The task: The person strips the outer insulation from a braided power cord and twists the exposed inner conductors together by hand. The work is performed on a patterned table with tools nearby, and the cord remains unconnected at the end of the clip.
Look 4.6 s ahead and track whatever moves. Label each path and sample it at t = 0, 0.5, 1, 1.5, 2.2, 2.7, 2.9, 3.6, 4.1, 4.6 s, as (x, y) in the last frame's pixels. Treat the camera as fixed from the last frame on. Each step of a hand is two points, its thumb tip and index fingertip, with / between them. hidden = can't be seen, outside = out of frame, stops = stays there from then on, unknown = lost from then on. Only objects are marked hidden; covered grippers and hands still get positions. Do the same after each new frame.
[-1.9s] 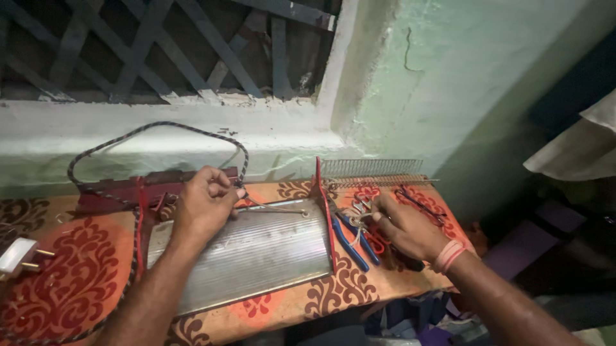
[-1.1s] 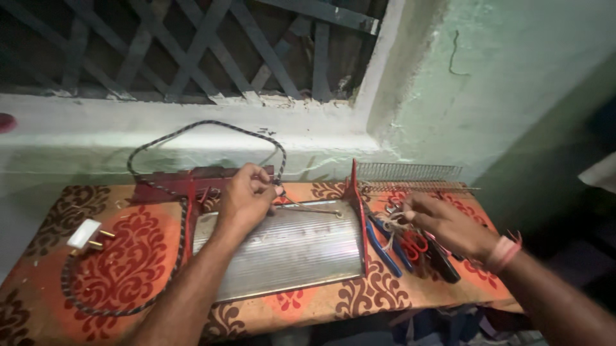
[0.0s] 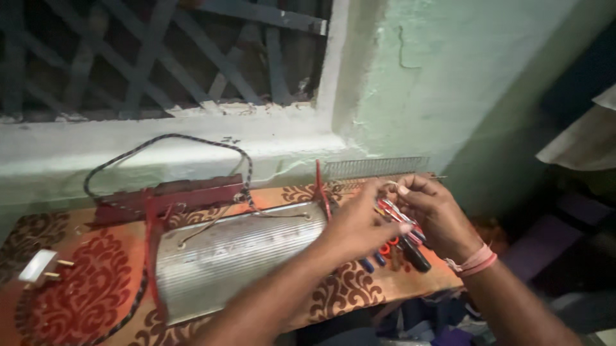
short piece of pale string: (390, 184) (487, 159) (400, 177) (383, 197) (382, 197) (317, 224) (294, 227) (213, 247) (235, 249) (252, 258)
left hand: (404, 228)/(386, 195) (388, 208)/(390, 215) (408, 201)/(405, 171) (376, 191)/(376, 192) (393, 199)/(392, 203) (286, 204)/(294, 200) (258, 218)/(265, 210) (204, 250)/(208, 247) (242, 254)/(247, 246) (251, 258)/(255, 255)
right hand: (402, 187)/(396, 191) (494, 165)/(485, 168) (419, 190)/(404, 191) (398, 204)/(391, 203) (403, 216)/(396, 220) (356, 250)/(352, 247) (348, 241)/(345, 246) (306, 254)/(303, 255) (282, 265)/(279, 242) (264, 269)/(261, 264)

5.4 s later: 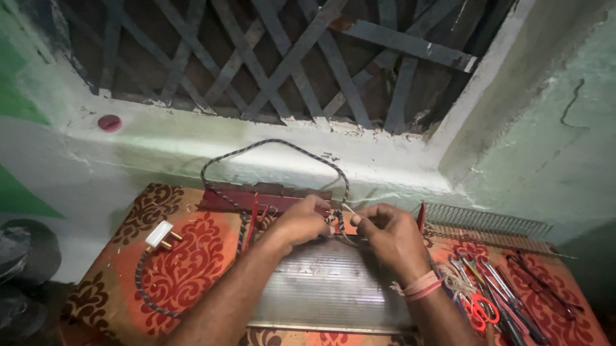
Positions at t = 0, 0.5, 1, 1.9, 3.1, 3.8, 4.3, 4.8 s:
short piece of pale string: (348, 209) (345, 211) (348, 218) (338, 228) (341, 226) (340, 225) (337, 221) (334, 226)
left hand: (331, 230)/(327, 207) (337, 230)/(325, 207) (337, 230)/(326, 207) (336, 221)/(330, 206) (339, 229)/(334, 210) (336, 229)/(337, 220) (336, 228)/(331, 215) (321, 221)/(329, 214)
right hand: (357, 220)/(358, 221) (354, 221)/(355, 221) (355, 223)/(351, 220) (348, 228)/(348, 221) (349, 226)/(346, 223) (345, 225)/(343, 221) (345, 224)/(346, 209) (346, 221)/(349, 207)

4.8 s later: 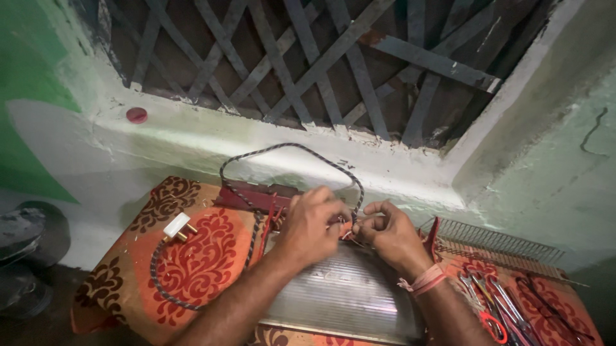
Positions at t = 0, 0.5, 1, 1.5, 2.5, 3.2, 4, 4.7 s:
short piece of pale string: (348, 231) (351, 230) (355, 224) (359, 217) (358, 220) (353, 224) hidden hidden
left hand: (337, 225)/(345, 218) (348, 231)/(347, 228) (353, 220)/(348, 214) (368, 208)/(369, 201) (369, 209)/(371, 201) (350, 221)/(359, 203) (346, 225)/(347, 221) (354, 226)/(359, 215)

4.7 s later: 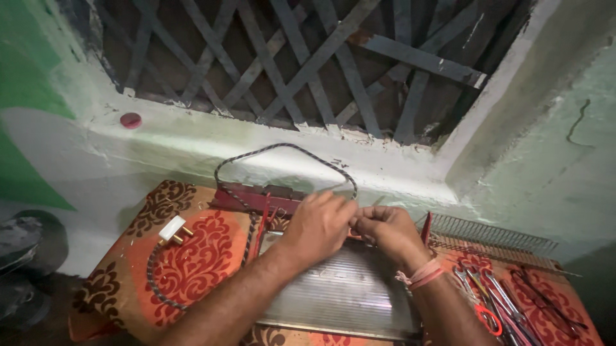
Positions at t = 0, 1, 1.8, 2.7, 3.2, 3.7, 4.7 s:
left hand: (347, 224)/(351, 213) (340, 213)/(348, 201) (360, 203)/(363, 198) (370, 196)/(368, 190) (339, 221)/(340, 223) (347, 219)/(342, 218) (337, 226)/(336, 227)

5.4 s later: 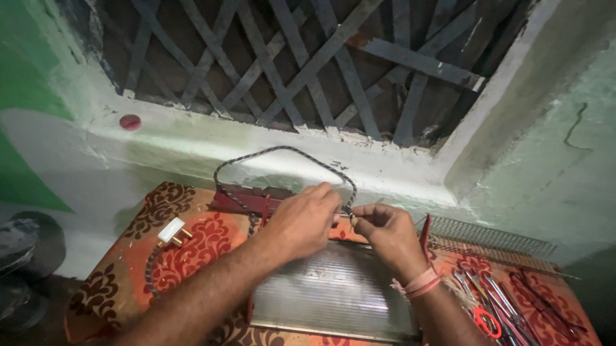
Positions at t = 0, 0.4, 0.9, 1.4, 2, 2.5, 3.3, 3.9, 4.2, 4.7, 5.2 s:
short piece of pale string: (348, 212) (350, 214) (352, 209) (346, 211) (344, 207) (340, 202) (353, 207) (356, 204) (357, 203) (350, 204) (349, 206)
left hand: (332, 216)/(330, 209) (338, 210)/(353, 194) (349, 196)/(357, 196) (339, 217)/(337, 210) (324, 219)/(331, 213) (331, 217)/(333, 207) (344, 220)/(348, 209) (336, 212)/(352, 203) (344, 196)/(357, 196) (357, 201)/(361, 200) (351, 187)/(352, 186)
right hand: (355, 222)/(354, 214) (356, 219)/(353, 213) (357, 219)/(358, 207) (356, 218)/(351, 210) (363, 214)/(352, 214) (362, 213)/(353, 210) (357, 214)/(353, 208) (356, 214)/(353, 211) (356, 210)/(358, 198) (359, 213)/(360, 199) (359, 214)/(352, 207)

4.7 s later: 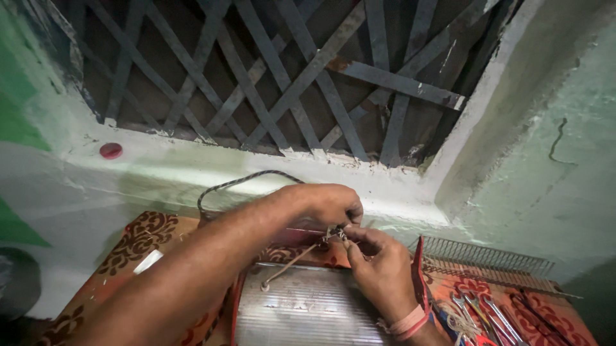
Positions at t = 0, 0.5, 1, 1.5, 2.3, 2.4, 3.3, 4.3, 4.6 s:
short piece of pale string: (341, 234) (339, 236) (337, 238) (353, 247) (332, 248) (332, 247) (333, 248) (339, 248) (344, 248)
left hand: (348, 230)/(352, 229) (339, 216)/(341, 215) (338, 252)/(332, 253) (333, 250)/(332, 248) (331, 254)/(330, 249) (331, 255)/(330, 249) (328, 252)/(338, 256) (336, 251)/(332, 249) (340, 256)/(336, 255)
right hand: (350, 244)/(350, 228) (350, 244)/(343, 236) (358, 244)/(346, 238) (357, 255)/(347, 234) (345, 254)/(336, 248) (345, 252)/(338, 240) (343, 254)/(338, 250) (348, 251)/(345, 247) (349, 250)/(349, 248)

